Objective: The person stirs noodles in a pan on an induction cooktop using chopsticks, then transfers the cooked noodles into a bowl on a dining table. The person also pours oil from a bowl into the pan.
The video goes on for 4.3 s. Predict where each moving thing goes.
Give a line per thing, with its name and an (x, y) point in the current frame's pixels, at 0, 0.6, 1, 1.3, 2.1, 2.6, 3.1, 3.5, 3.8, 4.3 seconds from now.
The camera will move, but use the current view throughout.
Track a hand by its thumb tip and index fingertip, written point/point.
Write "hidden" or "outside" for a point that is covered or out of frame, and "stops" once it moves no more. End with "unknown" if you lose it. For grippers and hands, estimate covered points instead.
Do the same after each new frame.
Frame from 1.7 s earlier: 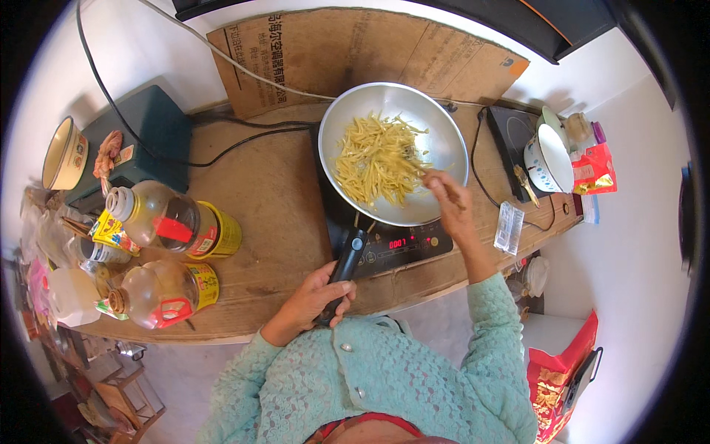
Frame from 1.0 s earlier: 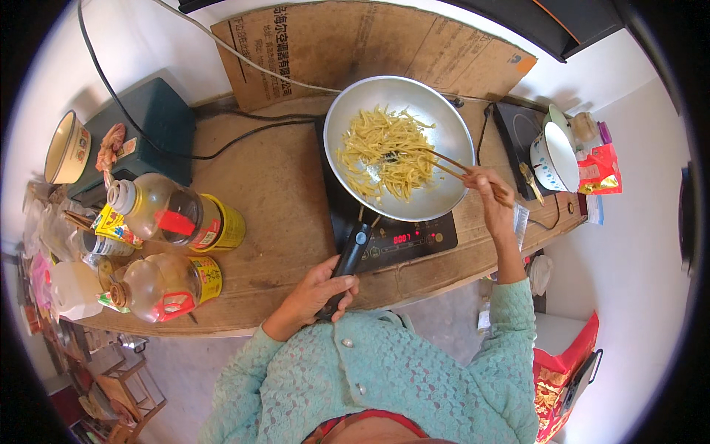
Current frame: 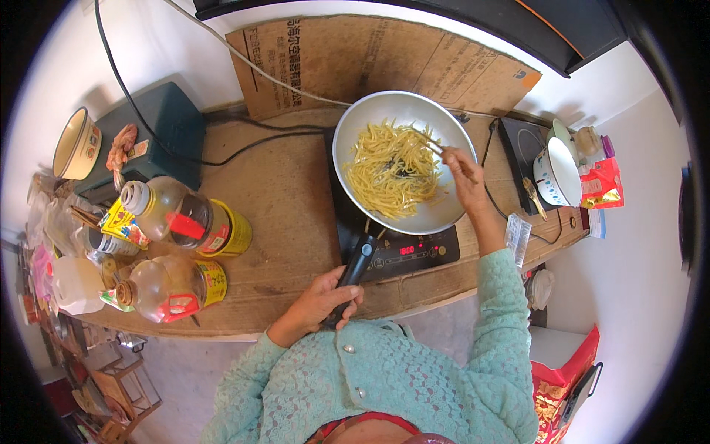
pair of wooden chopsticks: (444, 153) (440, 160) (431, 179) (410, 215) (429, 180) (477, 175) (427, 220) (436, 168) (437, 161) (414, 179)
right hand: (448, 157)/(444, 156) (455, 158)/(444, 163) (443, 178)/(435, 182) (431, 229)/(429, 227) (437, 174)/(426, 181) (498, 167)/(485, 175) (448, 229)/(445, 228) (442, 179)/(440, 176) (438, 164)/(434, 166) (422, 191)/(419, 186)

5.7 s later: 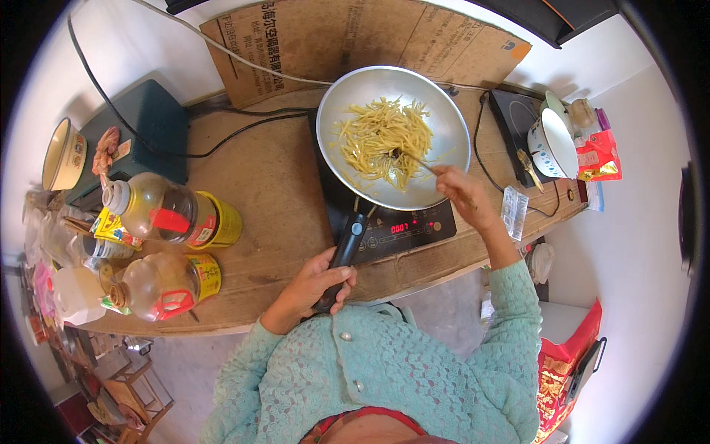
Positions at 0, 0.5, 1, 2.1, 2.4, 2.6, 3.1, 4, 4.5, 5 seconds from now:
pair of wooden chopsticks: (435, 173) (424, 162) (439, 136) (422, 135) (387, 169) (421, 140) (414, 155) (430, 167) (462, 154) (414, 130)
yellow noodles: (385, 141) (383, 141) (381, 143) (381, 147) (386, 143) (386, 145) (381, 146) (389, 151) (380, 149) (371, 154)
left hand: (350, 272)/(354, 263) (351, 271)/(356, 258) (351, 270)/(352, 264) (370, 235)/(378, 232) (376, 238)/(379, 231) (375, 241)/(378, 232) (386, 240)/(389, 232) (401, 239)/(395, 243) (408, 234)/(407, 230) (406, 231)/(401, 233)
right hand: (440, 187)/(440, 183) (425, 159)/(419, 160) (447, 136)/(443, 137) (419, 136)/(417, 138) (395, 178)/(393, 171) (428, 146)/(427, 145) (424, 158)/(419, 158) (434, 172)/(428, 171) (473, 144)/(465, 152) (411, 130)/(407, 134)

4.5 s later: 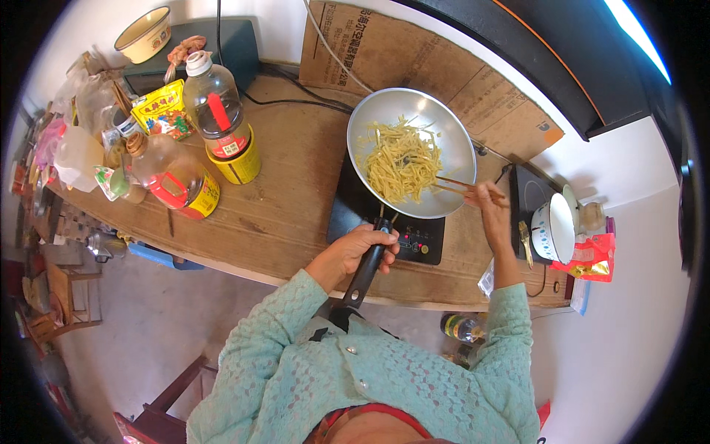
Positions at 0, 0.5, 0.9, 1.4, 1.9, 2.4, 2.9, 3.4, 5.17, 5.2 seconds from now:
silver frying pan with black handle: (412, 153) (410, 154) (412, 157) (414, 157) (411, 163) (378, 217) (95, 386) outside hidden hidden
pair of wooden chopsticks: (468, 191) (435, 157) (429, 162) (431, 165) (478, 141) (492, 125) (52, 300) outside outside outside
yellow noodles: (402, 161) (392, 161) (394, 164) (396, 159) (397, 166) (361, 222) (97, 388) outside outside outside
left hand: (396, 236)/(396, 236) (395, 234)/(391, 236) (395, 236)/(392, 236) (397, 234)/(393, 235) (404, 243)/(396, 242) (376, 319)/(371, 308) (215, 430)/(207, 419) outside outside outside
right hand: (481, 185)/(471, 192) (433, 155)/(428, 158) (432, 164)/(428, 167) (429, 175)/(428, 170) (508, 149)/(496, 142) (576, 142)/(564, 140) (35, 305)/(54, 308) outside unknown

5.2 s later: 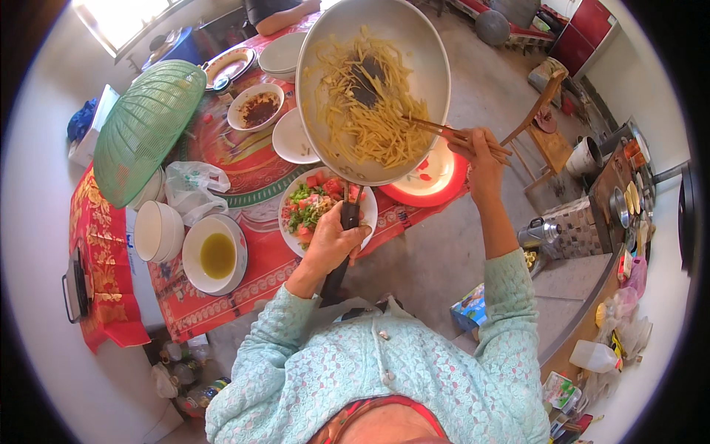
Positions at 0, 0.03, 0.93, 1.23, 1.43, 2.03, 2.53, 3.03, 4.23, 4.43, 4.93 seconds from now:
silver frying pan with black handle: (374, 91) (376, 91) (389, 92) (388, 87) (391, 88) (376, 96) (360, 104) (353, 105) stops
pair of wooden chopsticks: (455, 137) (457, 137) (480, 145) (456, 136) (471, 156) (425, 137) (354, 166) (347, 141) (379, 172) (362, 173) (370, 186)
yellow noodles: (374, 113) (376, 113) (409, 136) (410, 142) (410, 143) (386, 120) (373, 124) (370, 121) (374, 129) (378, 132) (380, 140)
left hand: (370, 228)/(362, 220) (370, 228)/(362, 219) (366, 228)/(359, 206) (366, 223)/(356, 212) (367, 222)/(358, 217) (374, 232)/(365, 226) (369, 241)/(359, 232) (362, 248)/(354, 239) stops
right hand: (478, 127)/(464, 134) (481, 132)/(467, 139) (508, 144)/(491, 150) (487, 138)/(475, 142) (505, 157)/(490, 163) (442, 157)/(433, 146) (368, 201)/(362, 189) (360, 189)/(357, 176) (394, 210)/(387, 201) (380, 214)/(372, 204) (390, 223)/(377, 214)

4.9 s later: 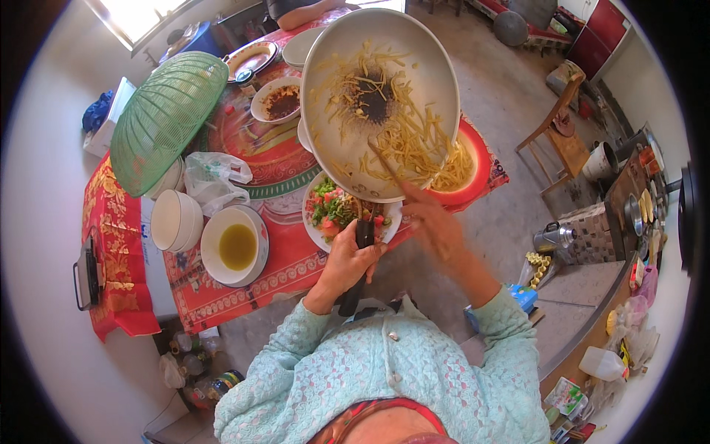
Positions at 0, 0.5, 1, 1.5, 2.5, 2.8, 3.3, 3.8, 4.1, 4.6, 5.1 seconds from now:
silver frying pan with black handle: (379, 104) (391, 100) (395, 102) (388, 107) (364, 107) (365, 112) (366, 117) (373, 117) (368, 114) (376, 112) (385, 113)
pair of wooden chopsticks: (397, 181) (407, 176) (412, 185) (409, 126) (357, 123) (356, 121) (351, 146) (355, 118) (370, 107) (380, 115) (432, 153)
yellow noodles: (408, 135) (422, 135) (433, 142) (431, 136) (417, 130) (421, 137) (411, 152) (424, 150) (444, 160) (438, 154) (409, 153)
left hand: (385, 244)/(378, 235) (386, 237)/(376, 229) (389, 244)/(380, 235) (387, 251)/(379, 241) (380, 249)/(369, 242) (378, 251)/(369, 243) (376, 253)/(366, 245) (378, 257)/(368, 247) (375, 255)/(365, 248) (379, 253)/(369, 246) (380, 253)/(369, 245)
right hand: (415, 219)/(403, 209) (425, 216)/(415, 204) (425, 213)/(417, 200) (417, 166)/(408, 157) (370, 163)/(361, 149) (371, 155)/(358, 142) (366, 187)/(354, 174) (372, 167)/(361, 156) (382, 153)/(374, 145) (395, 156)/(386, 151) (437, 160)/(433, 154)

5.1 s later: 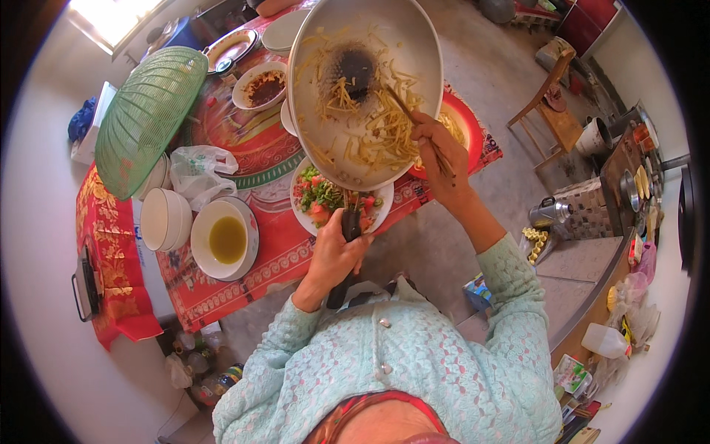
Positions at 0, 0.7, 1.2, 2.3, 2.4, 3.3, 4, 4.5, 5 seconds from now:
silver frying pan with black handle: (365, 91) (372, 94) (372, 92) (387, 85) (383, 80) (379, 75) (378, 80) (387, 81) (387, 78)
pair of wooden chopsticks: (417, 129) (384, 77) (375, 121) (433, 91) (444, 124) (433, 130) (418, 147) (433, 168) (450, 157)
yellow noodles: (393, 131) (383, 145) (418, 117) (413, 125) (412, 124) (430, 112) (430, 117) (433, 124) (433, 131)
left hand: (371, 237)/(359, 229) (371, 238)/(363, 227) (372, 236)/(366, 226) (377, 226)/(369, 218) (378, 223)/(369, 216) (374, 214)/(363, 208) (365, 215)/(353, 200) (370, 213)/(358, 196) (368, 207)/(357, 201)
right hand: (422, 136)/(418, 130) (396, 111)/(384, 105) (401, 146)/(387, 144) (465, 112)/(459, 101) (461, 130)/(454, 121) (460, 137)/(452, 126) (450, 155)/(438, 146) (457, 183)/(444, 174) (473, 179)/(465, 167)

